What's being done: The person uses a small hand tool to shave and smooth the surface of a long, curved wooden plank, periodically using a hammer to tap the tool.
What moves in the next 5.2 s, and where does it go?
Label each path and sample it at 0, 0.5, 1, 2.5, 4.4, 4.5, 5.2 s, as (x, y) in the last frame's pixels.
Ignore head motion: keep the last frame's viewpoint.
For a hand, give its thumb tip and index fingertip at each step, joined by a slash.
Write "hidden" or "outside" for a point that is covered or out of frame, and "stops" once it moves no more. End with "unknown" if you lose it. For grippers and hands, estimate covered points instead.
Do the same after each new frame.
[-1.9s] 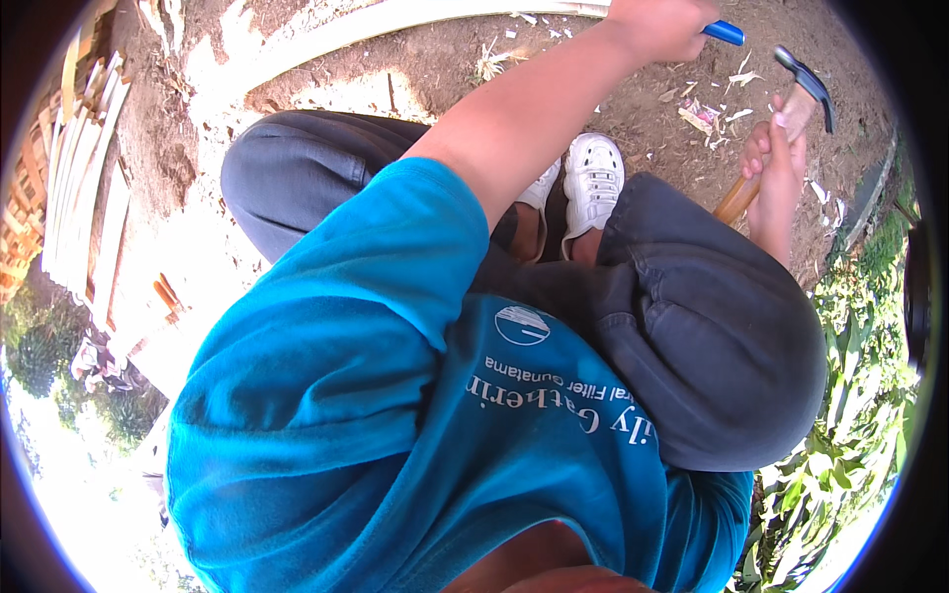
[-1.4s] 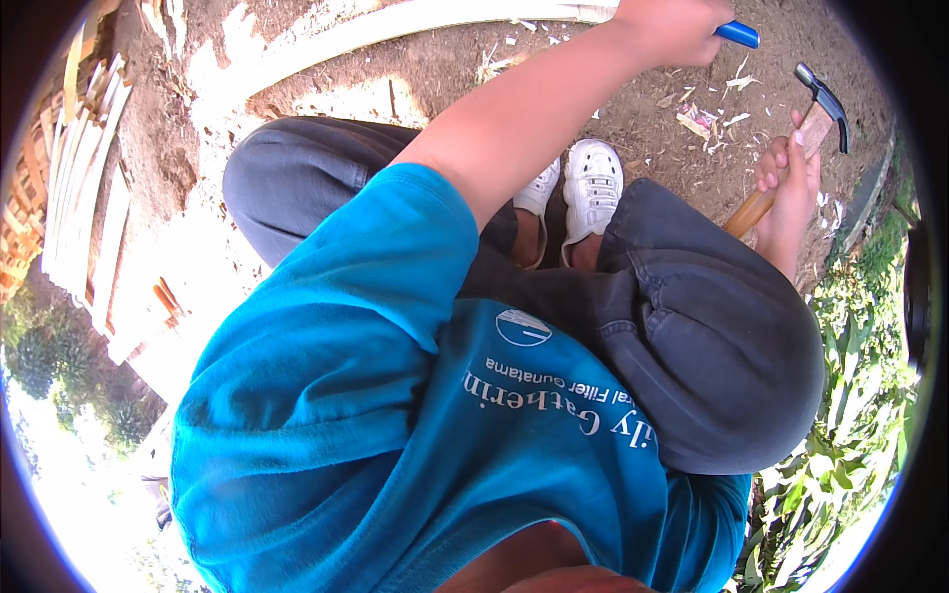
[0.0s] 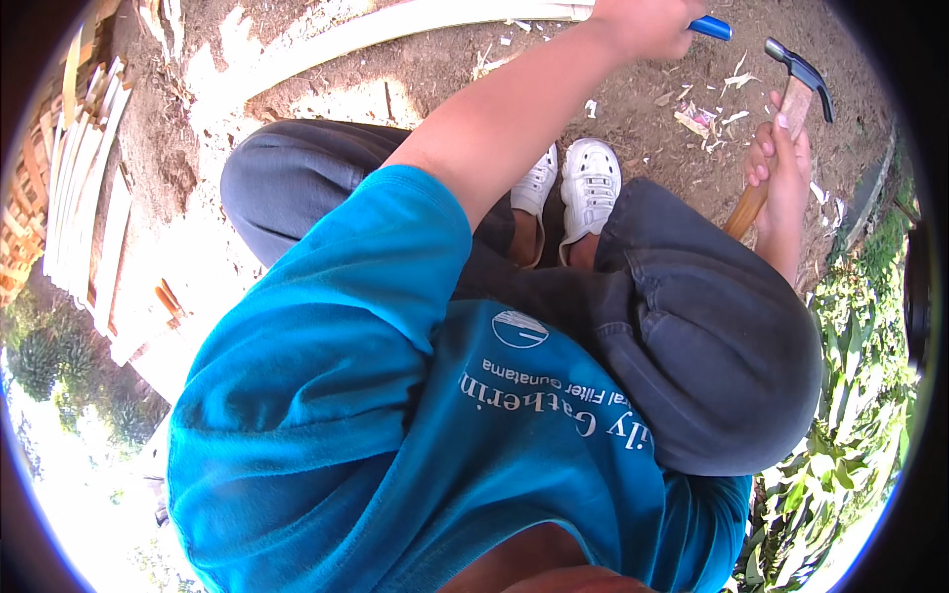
claw hammer with wooden handle: (783, 130) (826, 165) (802, 137) (790, 140) (779, 130) (781, 130) (791, 142)
blue-handled chisel: (704, 25) (741, 29) (733, 30) (724, 25) (723, 24) (724, 26) (715, 37)
left hand: (684, 25)/(690, 21) (718, 27)/(718, 23) (710, 28)/(712, 23) (702, 23)/(704, 18) (707, 25)/(708, 20) (705, 26)/(707, 22) (687, 32)/(688, 28)
right hand: (776, 116)/(767, 96) (828, 139)/(821, 115) (790, 108)/(783, 90) (794, 128)/(784, 108) (770, 105)/(762, 90) (777, 105)/(770, 90) (790, 121)/(781, 102)

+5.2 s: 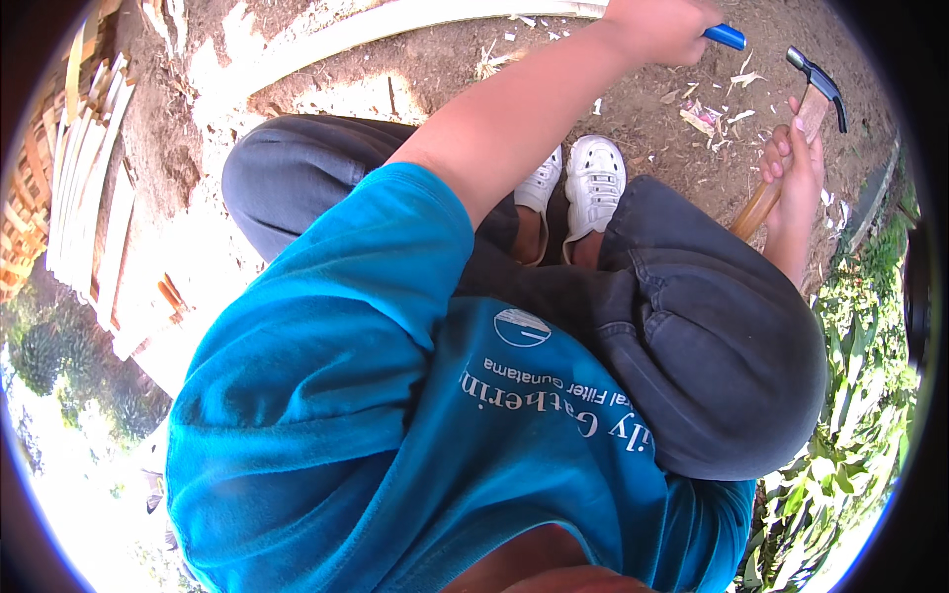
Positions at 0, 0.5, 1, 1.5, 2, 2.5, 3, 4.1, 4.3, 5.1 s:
claw hammer with wooden handle: (795, 139) (820, 160) (783, 130) (797, 144) (786, 133) (778, 129) (796, 143) (793, 123) stops
blue-handled chisel: (718, 33) (741, 31) (710, 17) (724, 36) (718, 36) (700, 34) (710, 24) (726, 21) (727, 21) (719, 22)
left hand: (690, 28)/(691, 24) (717, 28)/(719, 25) (691, 18)/(697, 16) (701, 37)/(705, 33) (698, 33)/(702, 30) (677, 32)/(685, 29) (686, 26)/(690, 23) (709, 20)/(711, 14) (707, 21)/(709, 16) (699, 23)/(702, 15)
right hand: (793, 118)/(785, 99) (817, 129)/(810, 108) (773, 106)/(764, 88) (795, 130)/(787, 107) (775, 113)/(767, 92) (767, 107)/(758, 87) (795, 127)/(786, 105) (784, 102)/(777, 85) (784, 102)/(779, 85) (775, 95)/(770, 79)

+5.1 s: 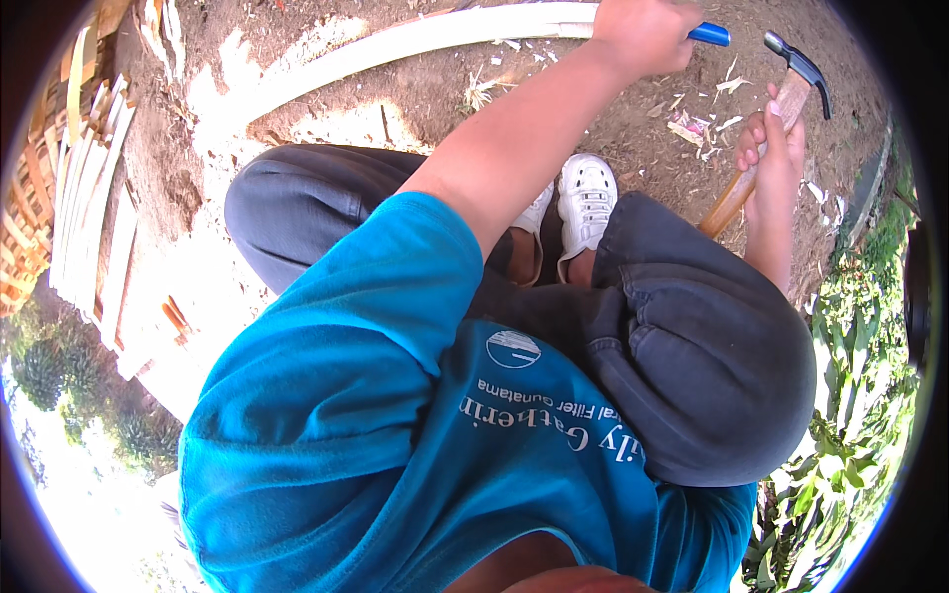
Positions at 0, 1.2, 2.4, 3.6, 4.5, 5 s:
claw hammer with wooden handle: (773, 130) (792, 142) (803, 149) (772, 133) (768, 134) (753, 131)
left hand: (683, 34)/(686, 25) (695, 44)/(691, 33) (711, 42)/(706, 33) (690, 41)/(689, 35) (682, 44)/(673, 40) (679, 44)/(670, 36)
right hand: (761, 101)/(756, 84) (791, 125)/(782, 101) (796, 121)/(785, 99) (757, 112)/(751, 96) stops

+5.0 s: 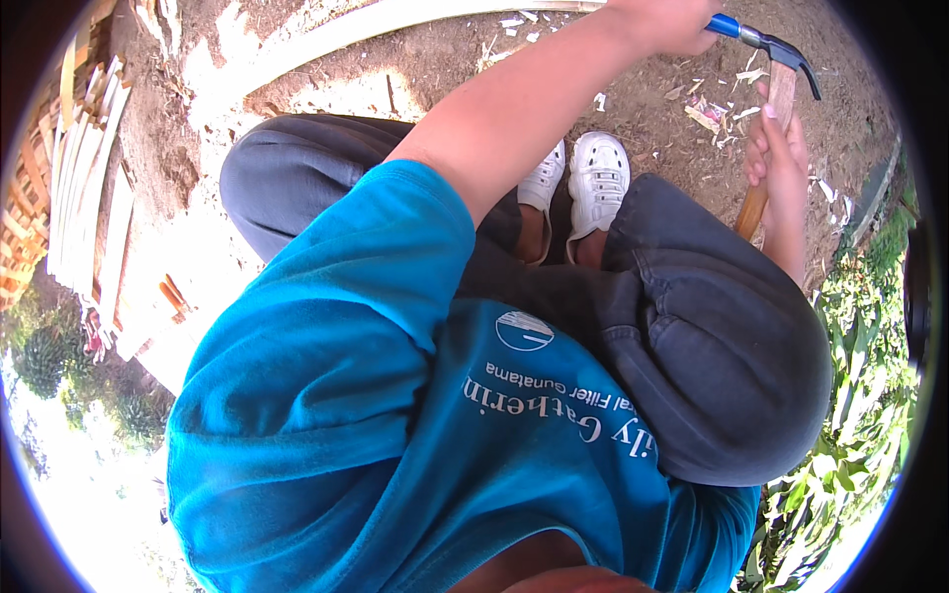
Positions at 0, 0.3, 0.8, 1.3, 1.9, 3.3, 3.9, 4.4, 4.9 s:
claw hammer with wooden handle: (774, 125) (775, 125) (800, 134) (790, 126) (799, 132) hidden (790, 120) stops
blue-handled chisel: (716, 22) (704, 21) (727, 18) (725, 14) (729, 21) (742, 16) (733, 17) (728, 16) (721, 10)
left hand: (702, 30)/(693, 21) (699, 27)/(694, 20) (717, 23)/(711, 15) (711, 20)/(711, 14) (717, 27)/(709, 20) (730, 20)/(721, 11) (722, 22)/(720, 17) (716, 20)/(714, 17) (714, 17)/(713, 11)
right hand: (775, 103)/(767, 85) (767, 105)/(759, 87) (799, 114)/(788, 91) (776, 103)/(767, 82) (797, 113)/(786, 90) unknown

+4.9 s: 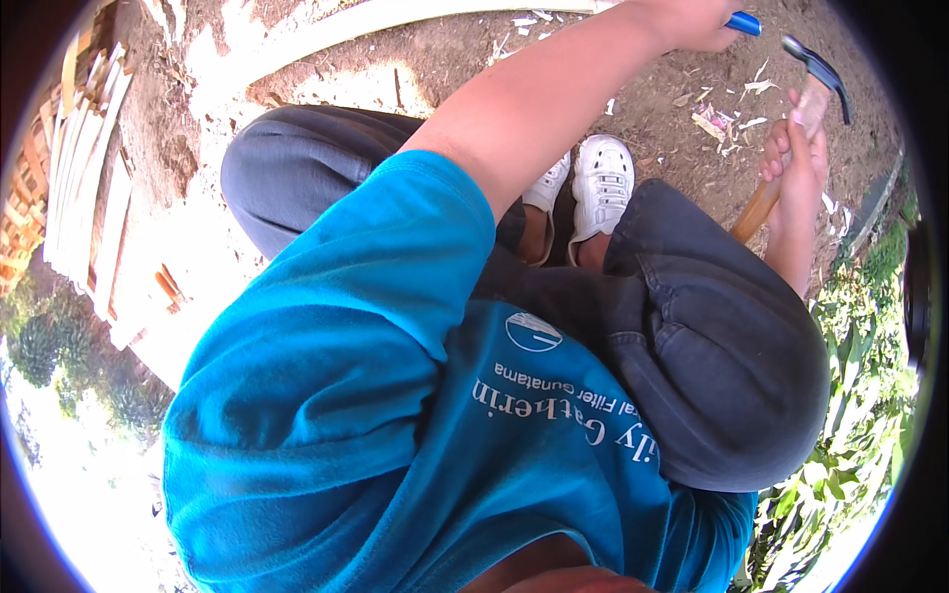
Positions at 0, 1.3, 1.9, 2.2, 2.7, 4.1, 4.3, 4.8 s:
claw hammer with wooden handle: (796, 132) (802, 137) (816, 144) (800, 135) (784, 135) (828, 162) (801, 141) (801, 143)
right hand: (790, 110)/(781, 89) (805, 114)/(797, 99) (809, 108)/(801, 91) (796, 104)/(788, 88) (787, 103)/(779, 87) (833, 133)/(822, 112) (800, 118)/(792, 98) (805, 114)/(795, 99)

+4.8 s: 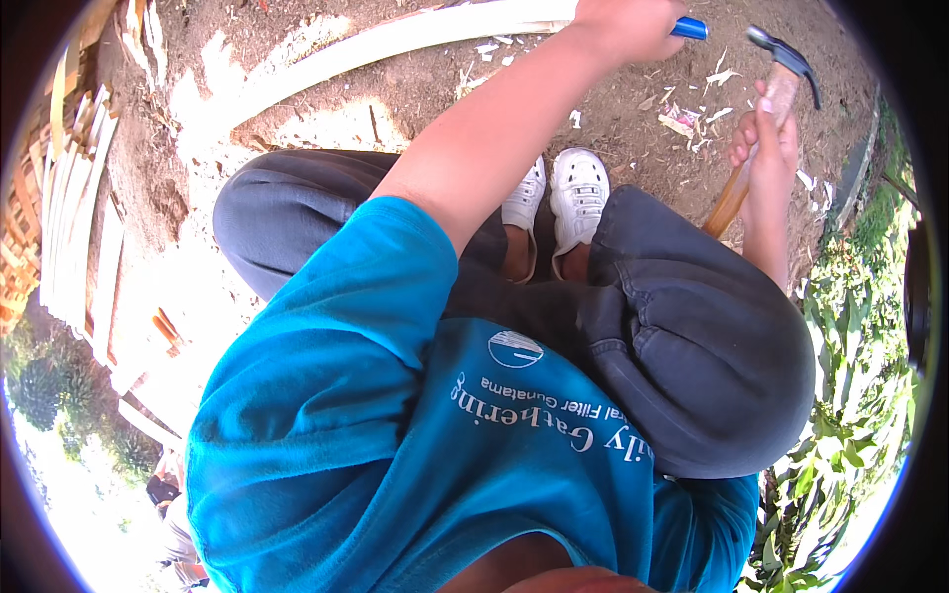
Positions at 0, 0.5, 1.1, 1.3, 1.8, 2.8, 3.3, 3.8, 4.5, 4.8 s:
claw hammer with wooden handle: (764, 126) (740, 127) (780, 147) (737, 132) (743, 130) (748, 139) (755, 137) (771, 145) (744, 137) (732, 131)
left hand: (676, 37)/(675, 29) (661, 34)/(659, 24) (675, 43)/(667, 26) (674, 41)/(664, 25) (664, 44)/(655, 29) (687, 48)/(675, 34) (673, 43)/(661, 31) (687, 51)/(681, 40) (678, 49)/(669, 36) (675, 49)/(662, 33)
right hand: (763, 97)/(753, 84) (739, 99)/(729, 85) (785, 122)/(775, 100) (740, 113)/(729, 94) (736, 110)/(723, 91) (738, 114)/(731, 99) (743, 114)/(734, 98) (774, 127)/(765, 108) (740, 114)/(728, 99) (727, 113)/(716, 95)

